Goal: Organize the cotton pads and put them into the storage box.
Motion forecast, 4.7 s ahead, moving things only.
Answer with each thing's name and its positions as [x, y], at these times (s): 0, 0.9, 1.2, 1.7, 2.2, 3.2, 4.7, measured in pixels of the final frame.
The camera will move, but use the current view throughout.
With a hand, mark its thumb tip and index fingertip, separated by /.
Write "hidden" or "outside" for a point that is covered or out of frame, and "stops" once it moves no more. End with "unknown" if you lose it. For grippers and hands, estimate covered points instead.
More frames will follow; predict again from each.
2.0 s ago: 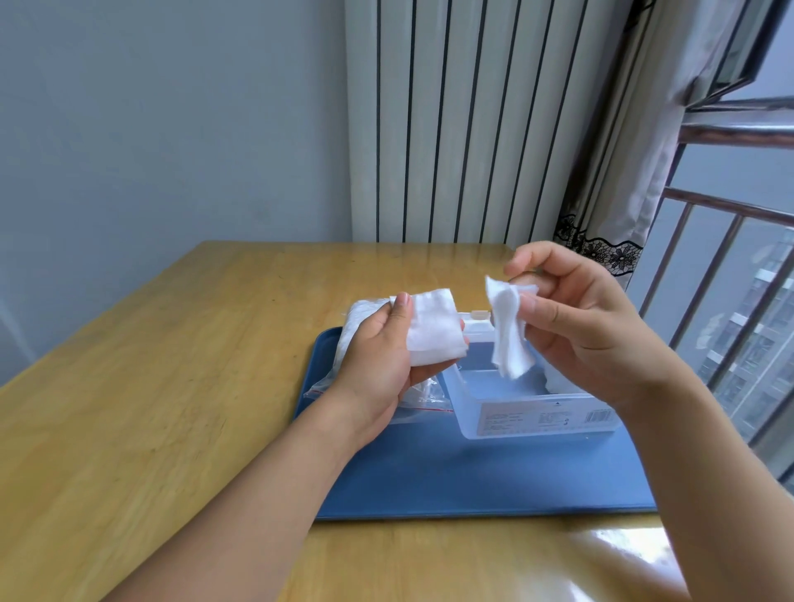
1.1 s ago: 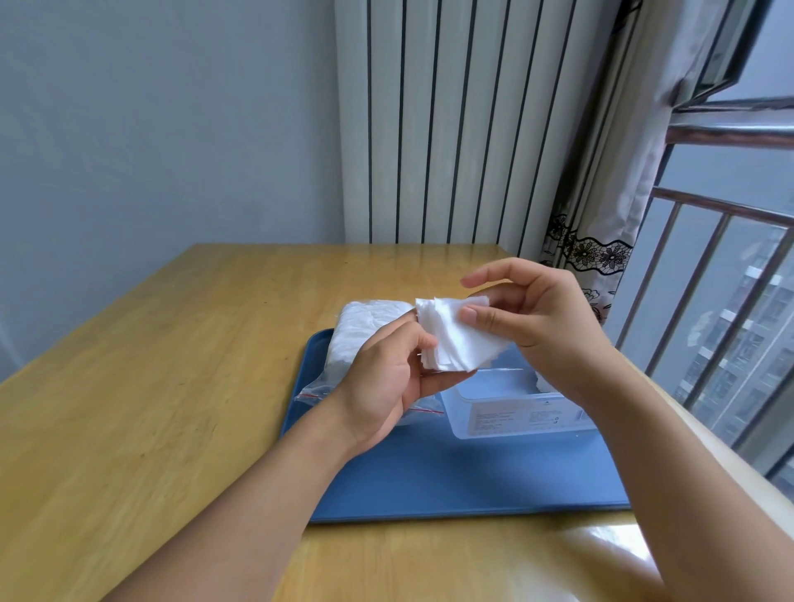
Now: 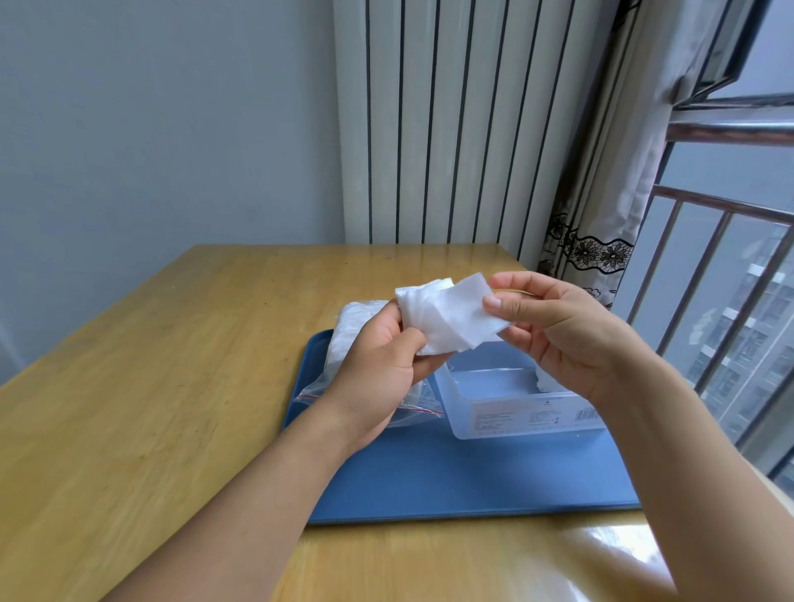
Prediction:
stack of white cotton pads: [447, 315] [438, 329] [448, 341] [524, 337] [536, 367] hidden hidden
clear zip bag of cotton pads: [351, 340] [351, 340] [351, 340] [351, 340] [351, 340] [388, 362] [347, 340]
left hand: [425, 337]/[450, 293] [441, 338]/[471, 319] [445, 340]/[462, 318] [490, 406]/[476, 386] [496, 416]/[468, 418] [392, 321]/[376, 336] [406, 271]/[413, 257]
right hand: [489, 307]/[483, 283] [424, 323]/[432, 259] [456, 335]/[445, 308] [527, 325]/[567, 337] [519, 355]/[556, 340] [398, 385]/[406, 340] [434, 336]/[414, 313]

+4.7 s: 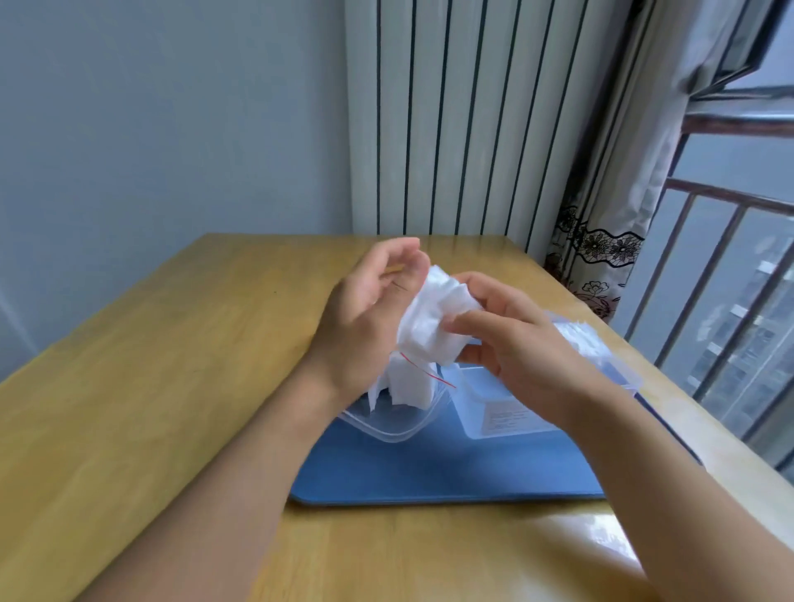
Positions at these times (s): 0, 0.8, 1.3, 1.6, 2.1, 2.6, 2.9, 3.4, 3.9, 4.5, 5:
clear zip bag of cotton pads: [395, 380] [395, 380] [395, 380] [395, 380] [395, 380] [395, 380] [395, 380] [395, 380] [395, 380] [395, 380] [396, 362]
stack of white cotton pads: [435, 317] [446, 313] [446, 301] [443, 299] [451, 307] [451, 313] [463, 328] [468, 325] [499, 331] [521, 367] hidden
left hand: [421, 258]/[426, 245] [423, 284]/[470, 280] [414, 268]/[470, 283] [420, 261]/[474, 283] [431, 267]/[479, 290] [434, 263]/[487, 293] [489, 314]/[499, 308] [480, 328]/[482, 308] [489, 354]/[464, 332] [493, 413]/[481, 389] [369, 411]/[395, 305]
right hand: [447, 324]/[427, 301] [458, 263]/[464, 230] [436, 344]/[440, 278] [435, 348]/[433, 272] [448, 341]/[449, 280] [442, 356]/[447, 279] [442, 402]/[432, 270] [469, 312]/[458, 274] [498, 311]/[520, 293] [491, 335]/[529, 296] [432, 362]/[434, 381]

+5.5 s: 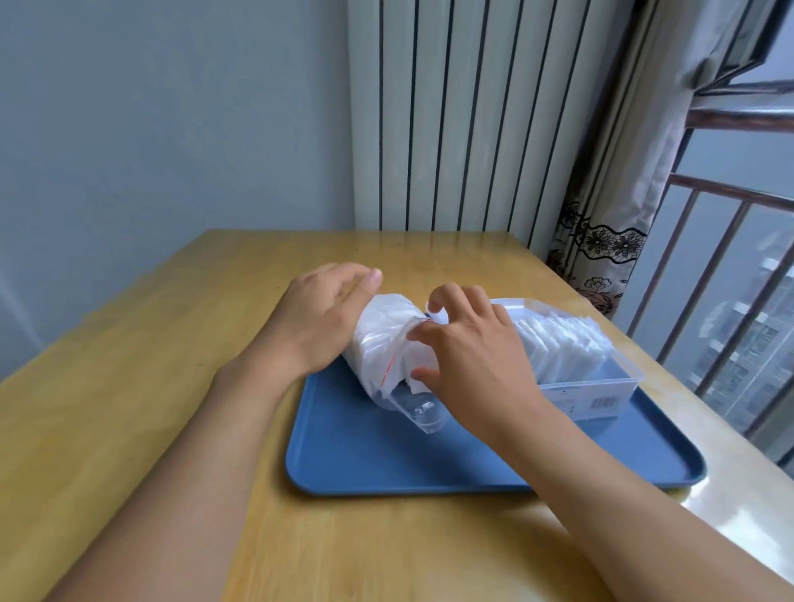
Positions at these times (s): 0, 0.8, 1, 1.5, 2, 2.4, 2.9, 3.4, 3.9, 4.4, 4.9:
clear zip bag of cotton pads: [387, 349] [388, 346] [395, 347] [393, 345] [376, 342] [379, 328] stops
stack of white cotton pads: hidden hidden hidden [424, 365] [435, 315] [443, 313] [455, 329] [503, 324] [504, 351] [502, 376] hidden
left hand: [381, 275]/[382, 282] [394, 345]/[391, 284] [398, 386]/[389, 291] [383, 365]/[380, 295] [362, 334]/[355, 268] [453, 275]/[456, 252] [428, 272]/[452, 265] [494, 357]/[482, 338] [501, 392]/[488, 380] [510, 394]/[493, 378] [347, 266]/[337, 265]
right hand: [423, 385]/[421, 349] [421, 360]/[415, 333] [441, 362]/[423, 337] [427, 361]/[423, 332] [435, 331]/[449, 317] [433, 289]/[407, 292] [431, 277]/[402, 315] [495, 325]/[522, 315] [519, 335]/[516, 309] [487, 362]/[499, 352] [415, 379]/[389, 384]

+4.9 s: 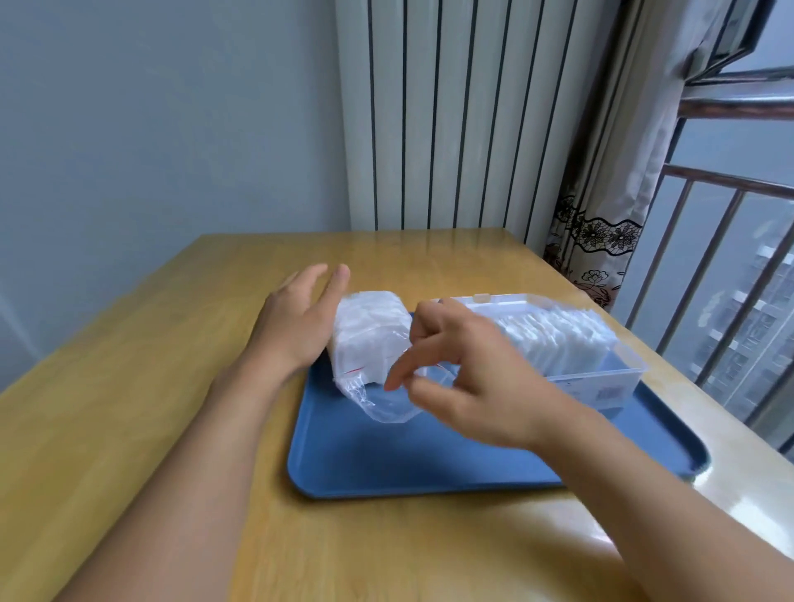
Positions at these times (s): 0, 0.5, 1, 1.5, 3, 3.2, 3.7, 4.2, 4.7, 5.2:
clear zip bag of cotton pads: [372, 345] [370, 348] [370, 358] [375, 345] [387, 326] stops
stack of white cotton pads: hidden hidden [390, 366] [435, 323] [479, 295] [456, 288] [482, 318] [491, 336] [493, 355] hidden
left hand: [343, 267]/[333, 266] [353, 305]/[354, 317] [375, 299]/[365, 313] [356, 284]/[347, 297] [488, 304]/[456, 268] [468, 284]/[443, 298] [496, 385]/[476, 351] [489, 388]/[488, 384] [489, 386]/[488, 384] [489, 369]/[476, 352]
right hand: [413, 379]/[388, 385] [391, 379]/[393, 348] [383, 386]/[384, 361] [425, 324]/[441, 321] [549, 241]/[471, 268] [470, 236]/[448, 279] [487, 312]/[509, 323] [499, 320]/[524, 324] [513, 335]/[526, 327] [468, 327]/[485, 309]

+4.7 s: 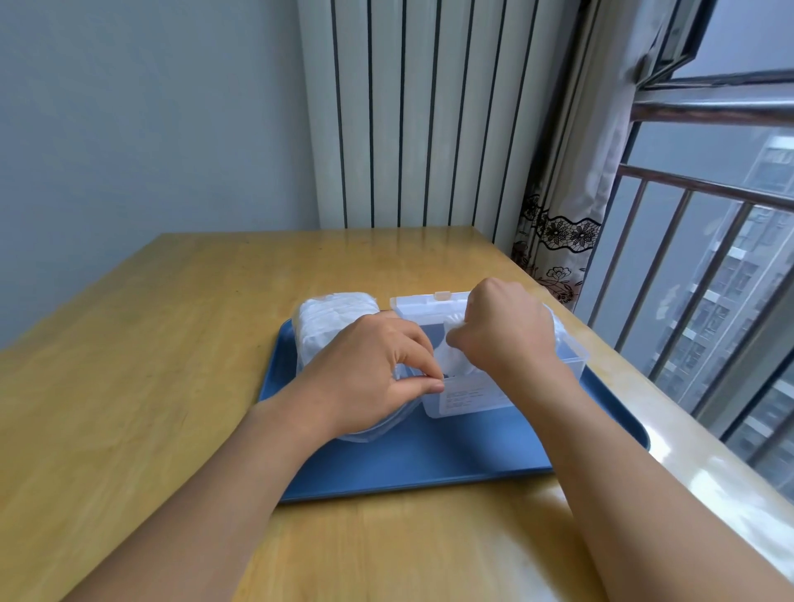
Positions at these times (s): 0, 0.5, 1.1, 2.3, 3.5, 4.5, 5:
clear zip bag of cotton pads: [330, 329] [330, 329] [334, 350] [337, 356] [318, 328] [293, 314] [293, 314]
stack of white cotton pads: hidden hidden hidden [385, 366] [396, 306] [392, 294] [397, 300]
left hand: [445, 383]/[445, 381] [443, 366]/[432, 349] [340, 305]/[332, 314] [333, 360]/[346, 330] [314, 329]/[290, 278] [382, 298]/[400, 281] [372, 279]/[409, 286]
right hand: [472, 332]/[484, 324] [427, 324]/[444, 306] [384, 362]/[384, 351] [385, 367]/[381, 343] [393, 314]/[412, 303] [405, 288]/[410, 285] [396, 291]/[408, 309]

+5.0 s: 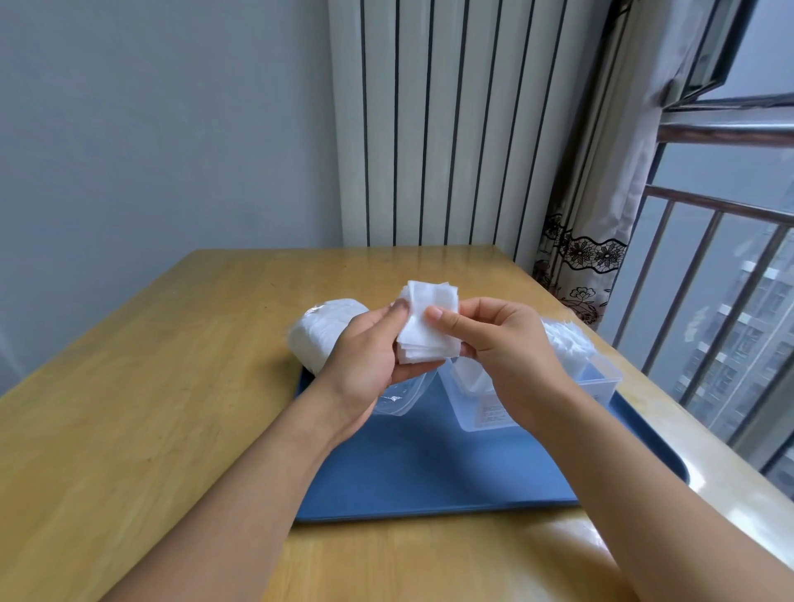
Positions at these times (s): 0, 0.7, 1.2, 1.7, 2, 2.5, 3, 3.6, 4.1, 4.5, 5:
stack of white cotton pads: [427, 321] [432, 332] [444, 331] [453, 326] [454, 325] [456, 326] [458, 323] [458, 320] [462, 338] [458, 337] [456, 314]
left hand: [403, 301]/[438, 308] [431, 309]/[453, 302] [473, 363]/[458, 311] [437, 348]/[461, 293] [436, 342]/[463, 296] [450, 347]/[463, 297] [436, 338]/[459, 295] [433, 346]/[447, 305] [448, 349]/[446, 310] [448, 334]/[461, 317] [432, 318]/[440, 295]
right hand: [428, 313]/[437, 331] [441, 273]/[445, 248] [429, 310]/[432, 303] [456, 294]/[452, 290] [463, 288]/[453, 287] [459, 292]/[450, 293] [463, 289]/[453, 292] [477, 281]/[459, 281] [445, 314]/[450, 308] [439, 320]/[446, 300] [456, 322]/[455, 278]

